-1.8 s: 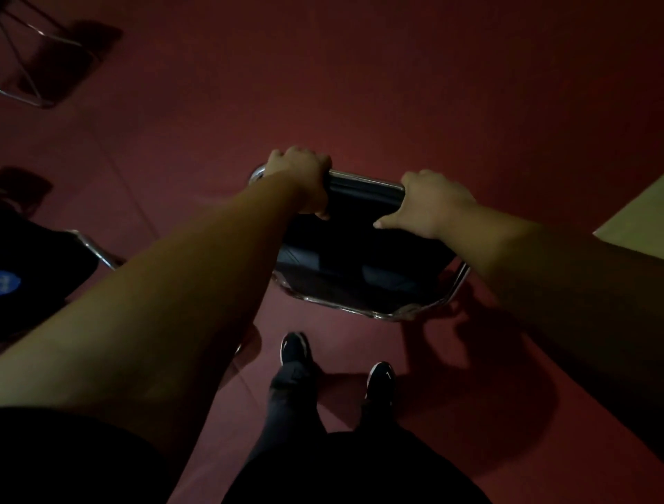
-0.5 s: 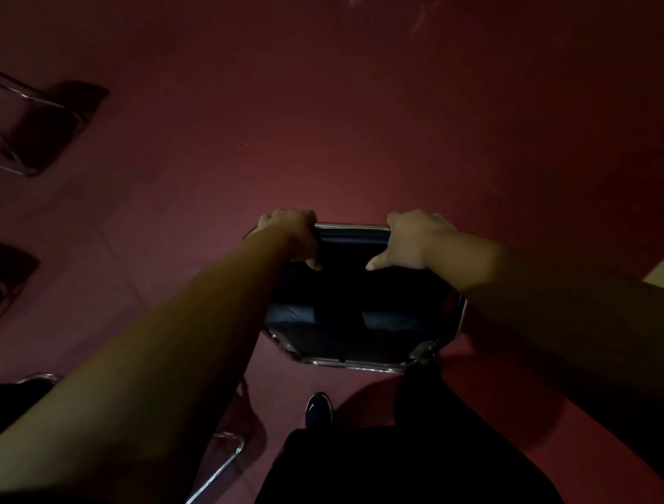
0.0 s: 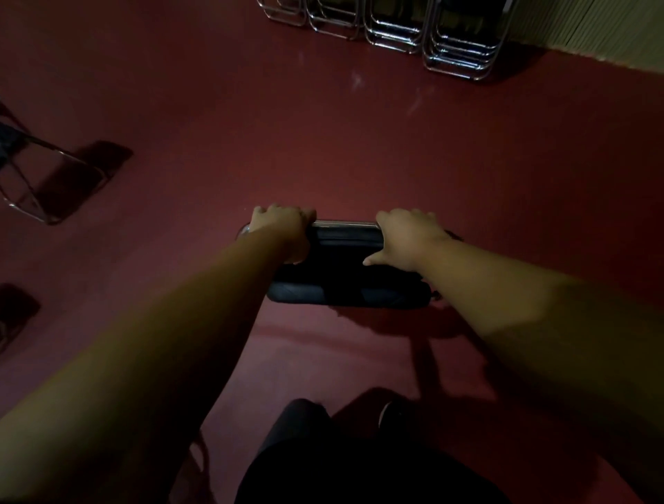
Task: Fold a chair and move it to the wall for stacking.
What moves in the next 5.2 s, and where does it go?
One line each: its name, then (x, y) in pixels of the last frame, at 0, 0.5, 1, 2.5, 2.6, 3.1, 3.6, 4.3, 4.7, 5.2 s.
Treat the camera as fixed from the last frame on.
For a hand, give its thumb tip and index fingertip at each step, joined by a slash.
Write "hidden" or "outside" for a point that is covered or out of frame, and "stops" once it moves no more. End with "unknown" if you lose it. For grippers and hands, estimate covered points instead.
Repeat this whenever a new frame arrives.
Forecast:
black folding chair with chrome frame: (351, 265) (354, 166) (356, 101) (269, 6) outside outside outside outside outside outside
left hand: (296, 248)/(308, 227) (317, 166)/(323, 153) (333, 100)/(333, 96) (258, 29)/(262, 23) (249, 21)/(253, 15) (249, 3)/outside outside outside outside outside
right hand: (361, 264)/(384, 235) (367, 173)/(386, 149) (371, 108)/(392, 91) (285, 16)/(302, 6) (277, 7)/outside outside outside outside outside outside

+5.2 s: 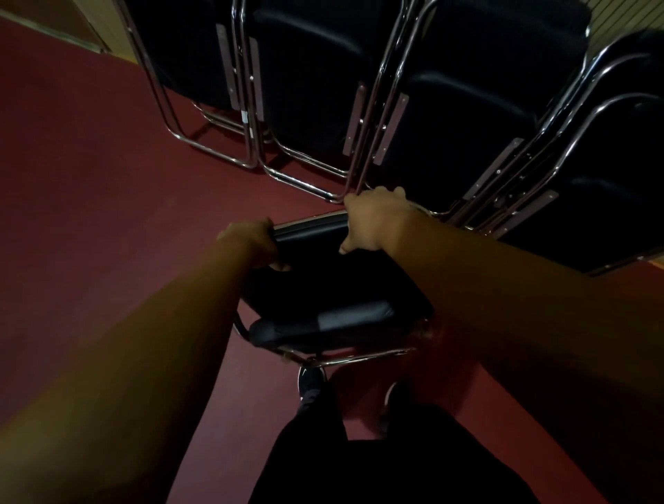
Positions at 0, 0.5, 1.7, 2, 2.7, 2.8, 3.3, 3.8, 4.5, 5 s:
black folding chair with chrome frame: (330, 291) (375, 245) (533, 69) (520, 49) (534, 46) (554, 42) (633, 51) hidden hidden hidden
left hand: (289, 275)/(267, 234) (332, 233)/(303, 203) (480, 68)/(473, 37) (477, 62)/(474, 31) (487, 49)/(489, 25) (519, 46)/(516, 29) outside outside outside outside
right hand: (340, 255)/(353, 214) (378, 211)/(382, 180) (526, 78)/(542, 65) (522, 72)/(544, 54) (559, 67)/(572, 57) (587, 69)/(588, 68) outside outside outside unknown

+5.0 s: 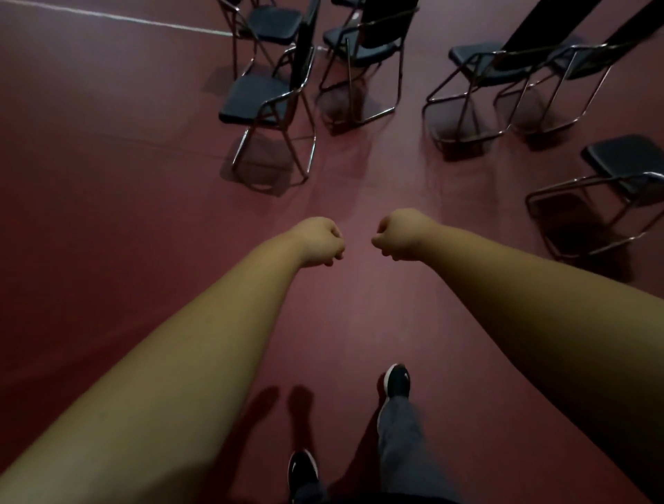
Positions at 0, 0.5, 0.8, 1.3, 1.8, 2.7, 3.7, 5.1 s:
left hand: (335, 248)/(340, 255) (380, 138)/(382, 146) (347, 95)/(350, 103) (292, 31)/(296, 39) (264, 10)/(269, 19) outside/(276, 6) outside/(277, 4) outside
right hand: (377, 237)/(387, 247) (407, 138)/(415, 147) (379, 99)/(388, 107) (330, 30)/(339, 40) (296, 4)/(305, 14) outside/(314, 6) outside (301, 58)/(315, 62)

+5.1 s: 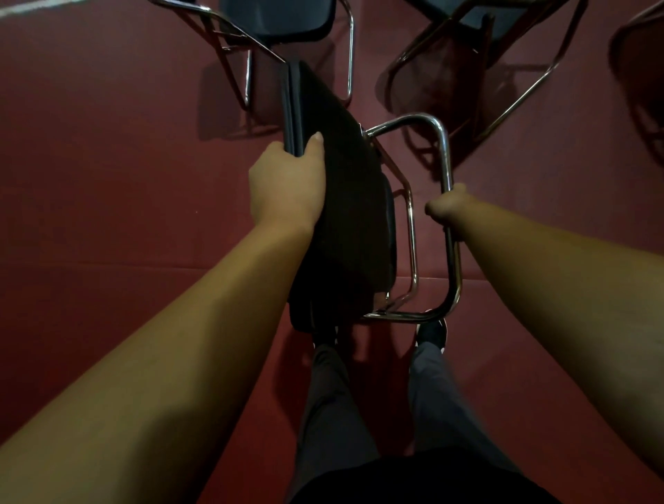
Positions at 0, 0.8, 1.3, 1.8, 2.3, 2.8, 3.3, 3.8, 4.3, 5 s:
black folding chair with blue sticker: (348, 229) (330, 243) (318, 233) (320, 235) (379, 222) (475, 224) (515, 220) (509, 209) (494, 186) (486, 194)
left hand: (314, 130)/(307, 156) (304, 144)/(301, 184) (270, 129)/(296, 175) (273, 163)/(305, 165) (384, 141)/(414, 153) (533, 179)/(533, 175) (497, 238)/(501, 168) (517, 182)/(502, 168) outside (558, 18)/(593, 10)
right hand: (429, 207)/(455, 190) (360, 206)/(368, 199) (309, 182)/(316, 201) (288, 159)/(317, 196) (426, 153)/(423, 182) (595, 158)/(630, 170) outside (646, 134)/outside (578, 72)/(637, 55) (591, 69)/(647, 66)

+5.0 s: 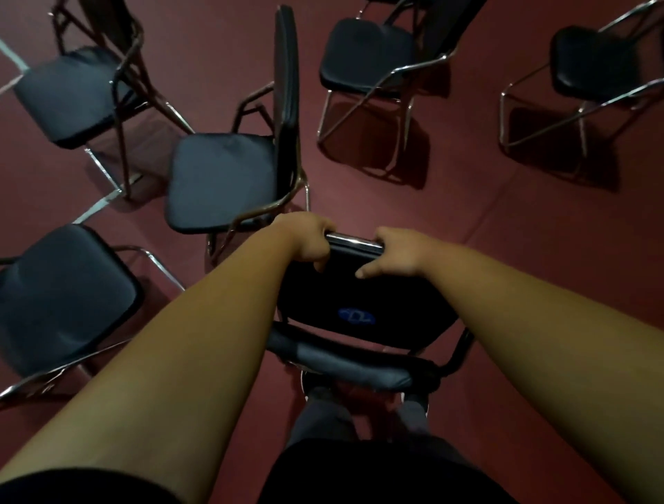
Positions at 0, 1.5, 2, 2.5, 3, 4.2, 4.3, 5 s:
black folding chair with blue sticker: (361, 317) outside outside outside outside outside outside outside
left hand: (320, 269)/(330, 248) outside outside outside outside outside outside outside
right hand: (360, 279)/(378, 252) outside outside outside outside outside outside outside

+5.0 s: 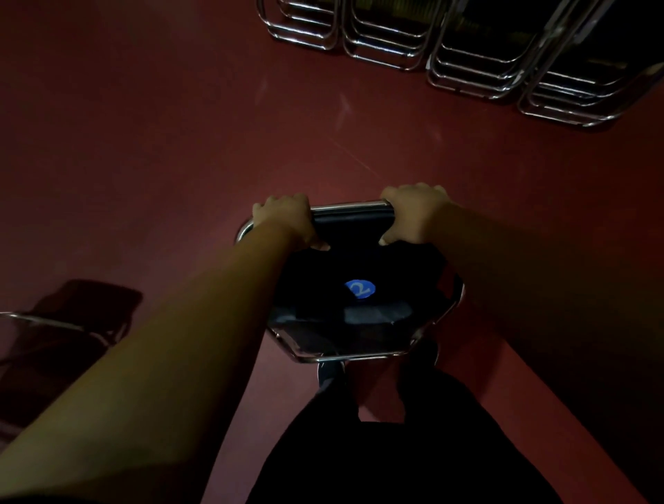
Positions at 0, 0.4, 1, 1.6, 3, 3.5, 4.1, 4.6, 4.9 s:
black folding chair with blue sticker: (355, 286) (419, 222) (517, 78) (448, 47) outside outside outside outside outside
left hand: (328, 249)/(301, 215) (395, 181)/(372, 155) (502, 45)/(485, 12) (430, 13)/outside outside outside outside outside outside
right hand: (378, 245)/(386, 206) (445, 187)/(443, 159) (552, 56)/(555, 39) (471, 20)/(477, 9) outside outside outside outside outside

